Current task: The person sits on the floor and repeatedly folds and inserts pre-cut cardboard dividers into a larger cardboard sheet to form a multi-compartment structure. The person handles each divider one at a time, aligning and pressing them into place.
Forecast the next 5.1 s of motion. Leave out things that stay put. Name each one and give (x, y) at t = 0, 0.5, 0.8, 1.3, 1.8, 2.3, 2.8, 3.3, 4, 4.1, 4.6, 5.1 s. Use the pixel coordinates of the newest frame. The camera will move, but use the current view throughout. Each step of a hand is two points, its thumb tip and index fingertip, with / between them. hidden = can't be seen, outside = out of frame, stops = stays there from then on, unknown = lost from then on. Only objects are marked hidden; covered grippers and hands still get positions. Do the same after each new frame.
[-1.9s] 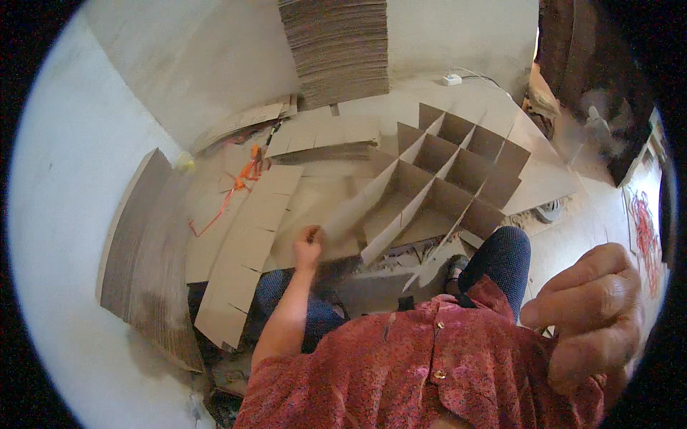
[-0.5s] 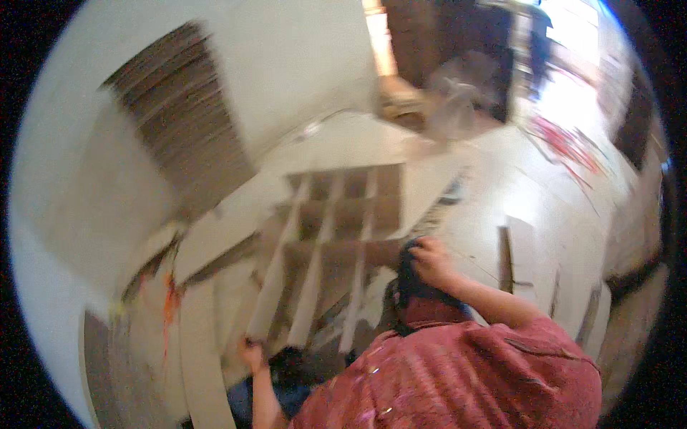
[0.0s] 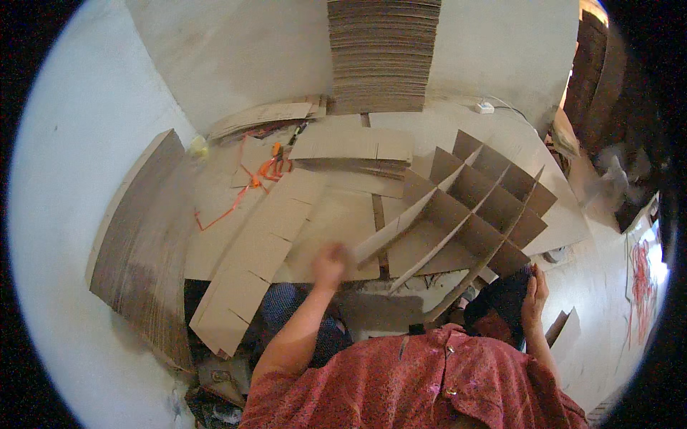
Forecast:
cardboard divider grid: (464, 212) (453, 218) (466, 212) (474, 208) (476, 209) (489, 214) stops
left hand: (344, 251)/(341, 244) (322, 248)/(326, 244) (322, 240)/(327, 244) (335, 249)/(330, 242) (333, 245)/(331, 239) (329, 247)/(326, 239) stops
right hand: (531, 278)/(534, 267) (496, 270)/(498, 265) (509, 266)/(510, 269) (503, 272)/(505, 275) (513, 282)/(529, 267) (618, 147)/(626, 124) (625, 136)/(624, 122) (627, 122)/(623, 118) (565, 230)/(572, 203) (544, 256)/(551, 235) (512, 288)/(520, 275) (512, 288)/(519, 275)

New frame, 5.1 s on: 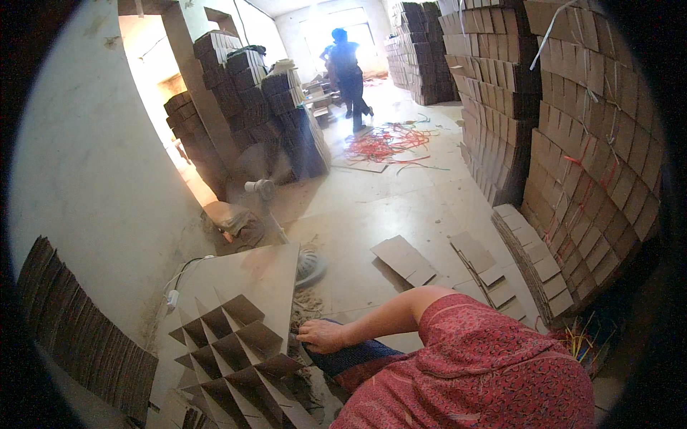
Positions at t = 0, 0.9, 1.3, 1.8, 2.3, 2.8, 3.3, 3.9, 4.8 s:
right hand: (311, 346)/(300, 339) (310, 350)/(300, 339) (310, 350)/(300, 340) (310, 350)/(300, 341) (310, 351)/(301, 341) (308, 352)/(303, 343) (310, 351)/(304, 343) (301, 329)/(293, 321) (190, 177)/(185, 167)

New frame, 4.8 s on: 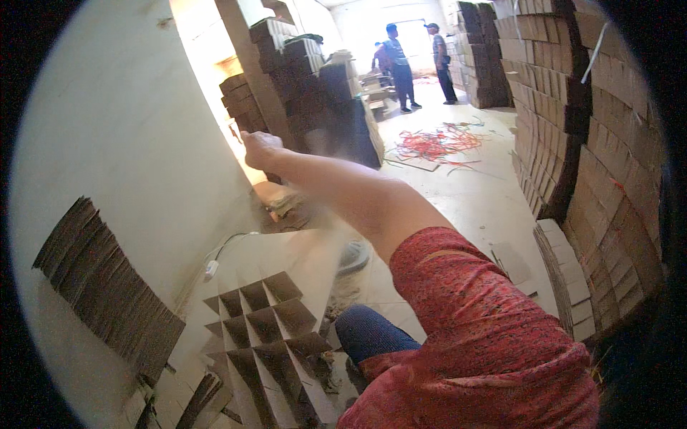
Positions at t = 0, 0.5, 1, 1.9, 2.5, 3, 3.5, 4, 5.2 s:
right hand: (253, 153)/(249, 143) (262, 192)/(251, 173) (350, 335)/(343, 318) stops

